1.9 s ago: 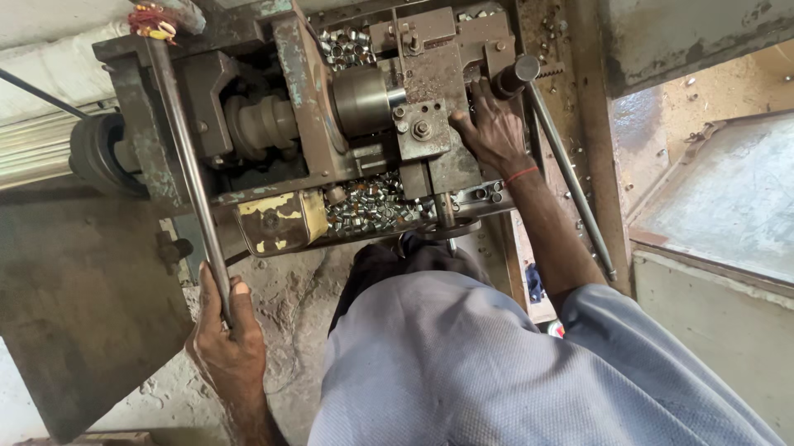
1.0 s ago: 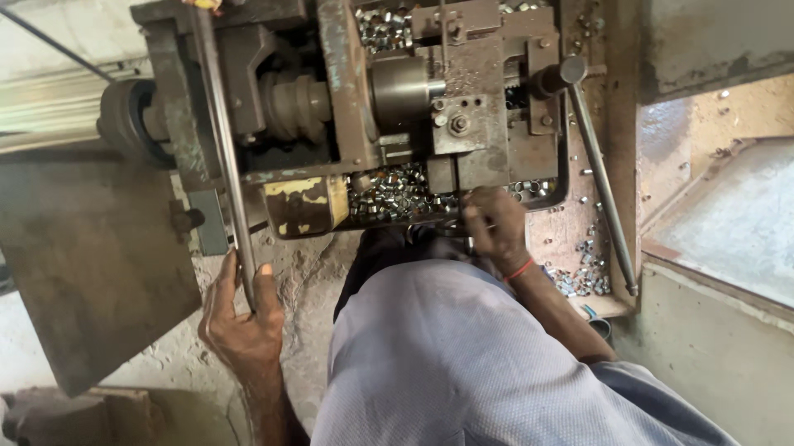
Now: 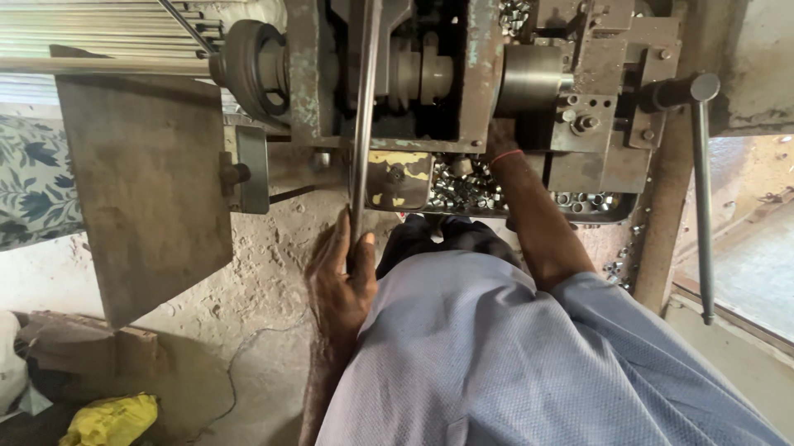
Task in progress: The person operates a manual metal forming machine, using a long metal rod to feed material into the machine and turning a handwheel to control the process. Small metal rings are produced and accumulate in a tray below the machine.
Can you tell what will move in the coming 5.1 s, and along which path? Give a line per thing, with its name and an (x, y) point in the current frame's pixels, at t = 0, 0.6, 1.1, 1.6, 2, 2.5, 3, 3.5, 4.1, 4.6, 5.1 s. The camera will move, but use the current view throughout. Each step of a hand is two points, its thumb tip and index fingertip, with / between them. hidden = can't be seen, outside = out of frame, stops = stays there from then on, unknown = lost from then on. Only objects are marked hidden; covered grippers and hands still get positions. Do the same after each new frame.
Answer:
long steel lever with red thread tied on: (366, 105) (362, 113) (354, 113) (346, 129) (339, 133) (317, 154) (263, 155) (254, 144) (270, 143) (271, 144) (272, 137)
round metal handwheel: hidden (553, 215) (553, 215) (553, 215) (557, 221) (546, 229) (524, 230) (519, 225) stops
steel feed lever with round hub: (703, 204) (703, 204) (703, 204) (703, 204) (703, 204) (703, 204) (703, 204) (703, 204) (722, 102) (715, 98) (692, 151)
left hand: (368, 237)/(346, 209) (367, 245)/(347, 215) (376, 248)/(338, 202) (352, 270)/(333, 211) (347, 252)/(321, 221) (239, 296)/(263, 264) (187, 300)/(188, 284) (193, 288)/(180, 274) (237, 286)/(219, 274) (240, 287)/(223, 273) (228, 278)/(216, 265)
right hand: (472, 140)/(475, 111) (473, 145)/(478, 116) (476, 231)/(471, 216) (526, 297)/(525, 299) (531, 241)/(540, 226) (513, 232)/(511, 224) (509, 237)/(506, 232) (641, 209)/(687, 204) (685, 159)/(711, 163) (681, 159)/(701, 171) (694, 177)/(710, 195)

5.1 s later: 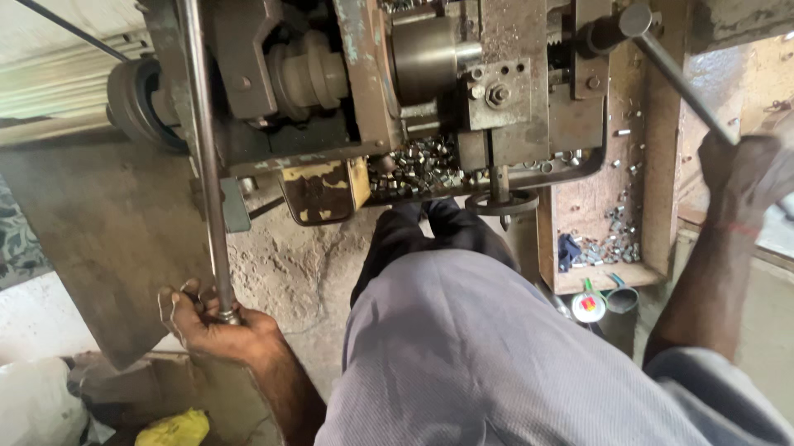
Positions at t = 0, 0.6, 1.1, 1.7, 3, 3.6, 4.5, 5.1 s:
long steel lever with red thread tied on: (207, 149) (208, 159) (210, 161) (210, 156) (188, 184) (182, 166) (185, 168) (185, 173)
steel feed lever with round hub: (703, 108) (657, 146) (666, 158) stops
left hand: (175, 302)/(167, 287) (166, 310)/(160, 298) (172, 313)/(159, 301) (159, 317)/(151, 297) (96, 326)/(99, 324) (82, 300)/(78, 299) (90, 303)/(89, 298) (95, 309)/(88, 301)
right hand: (703, 141)/(722, 160) (673, 174)/(660, 188) outside/(717, 169) (596, 235)/(593, 234) (454, 233)/(453, 227) (490, 242)/(484, 241) (534, 230)/(528, 226) (536, 210)/(515, 225)

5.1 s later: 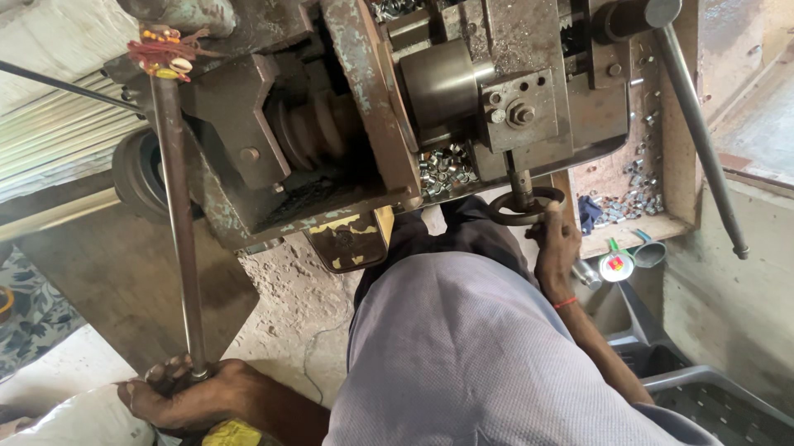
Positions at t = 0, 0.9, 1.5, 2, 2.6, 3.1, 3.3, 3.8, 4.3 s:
long steel lever with red thread tied on: (181, 223) (179, 223) (297, 144) (197, 219) (190, 215) stops
round metal handwheel: (526, 206) (524, 202) (595, 243) (524, 201) stops
left hand: (131, 392)/(122, 378) (128, 394)/(124, 383) (179, 280)/(197, 275) (182, 373)/(152, 385) (127, 399)/(111, 379) (127, 400)/(111, 380) (132, 396)/(113, 376) (132, 394)/(116, 379) (129, 397)/(123, 378)
right hand: (558, 206)/(534, 218) (586, 189)/(557, 221) (608, 244)/(608, 234) (536, 208)/(536, 189) (539, 227)/(534, 215) (571, 199)/(540, 205) (587, 194)/(558, 230) (503, 226)/(508, 219) (510, 237)/(506, 240)

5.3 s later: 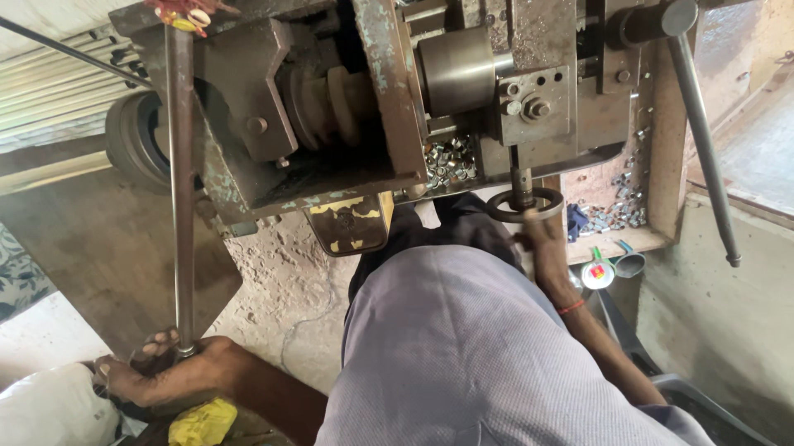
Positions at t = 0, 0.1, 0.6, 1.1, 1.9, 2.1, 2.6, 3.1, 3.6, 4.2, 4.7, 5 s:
left hand: (106, 370)/(101, 355) (105, 372)/(97, 356) (111, 371)/(100, 352) (110, 368)/(110, 350) (114, 368)/(100, 348) (113, 371)/(100, 350) (112, 369)/(97, 352) (116, 364)/(103, 350) (131, 374)/(120, 350) (109, 368)/(97, 355) (110, 365)/(106, 353) (113, 368)/(106, 350)
right hand: (531, 211)/(516, 227) (569, 200)/(538, 202) (540, 210)/(526, 218) (516, 234)/(512, 239) (529, 206)/(526, 201) (507, 224)/(505, 229) (587, 191)/(550, 223) (482, 211)/(487, 209) (509, 215)/(506, 216) (542, 213)/(534, 207) (582, 192)/(545, 190) (587, 190)/(553, 225)

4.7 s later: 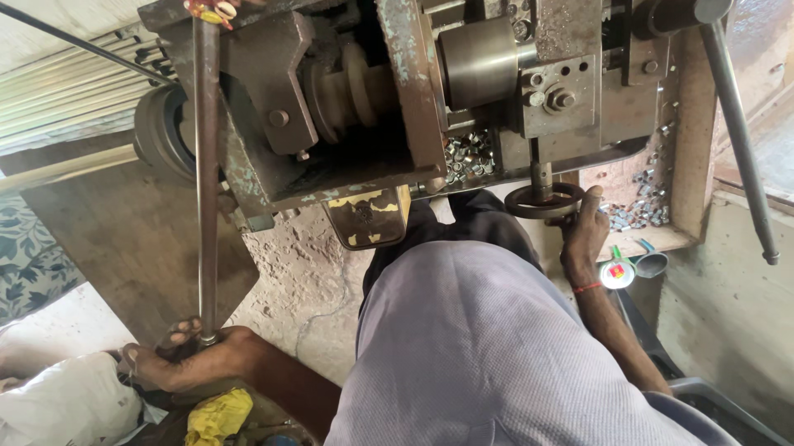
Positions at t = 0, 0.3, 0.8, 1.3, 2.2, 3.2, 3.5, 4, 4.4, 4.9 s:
left hand: (131, 354)/(127, 342) (135, 356)/(128, 340) (136, 358)/(129, 337) (188, 335)/(151, 348) (136, 357)/(125, 340) (135, 357)/(121, 341) (144, 359)/(129, 337) (134, 363)/(124, 342) stops
right hand: (601, 189)/(562, 187) (605, 188)/(569, 223) (519, 205)/(518, 199) (539, 209)/(529, 199) (570, 199)/(548, 201) (525, 203)/(522, 201) (524, 233)/(526, 242) (501, 223)/(509, 205) (512, 222)/(511, 223) (606, 189)/(570, 225)

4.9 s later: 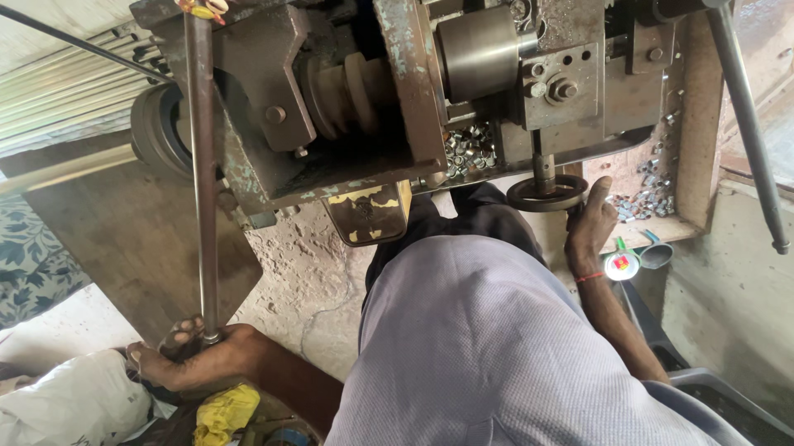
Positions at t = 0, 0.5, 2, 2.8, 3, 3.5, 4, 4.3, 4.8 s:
left hand: (137, 356)/(132, 339) (141, 354)/(142, 338) (141, 357)/(139, 336) (146, 356)/(139, 333) (153, 361)/(135, 334) (153, 360)/(147, 335) (143, 358)/(133, 339) stops
right hand: (611, 181)/(574, 219) (513, 206)/(515, 203) (563, 194)/(545, 213) (607, 184)/(576, 200) (514, 198)/(512, 196) (512, 212)/(518, 203) (550, 214)/(555, 189) (513, 210)/(518, 208) (611, 182)/(571, 214)

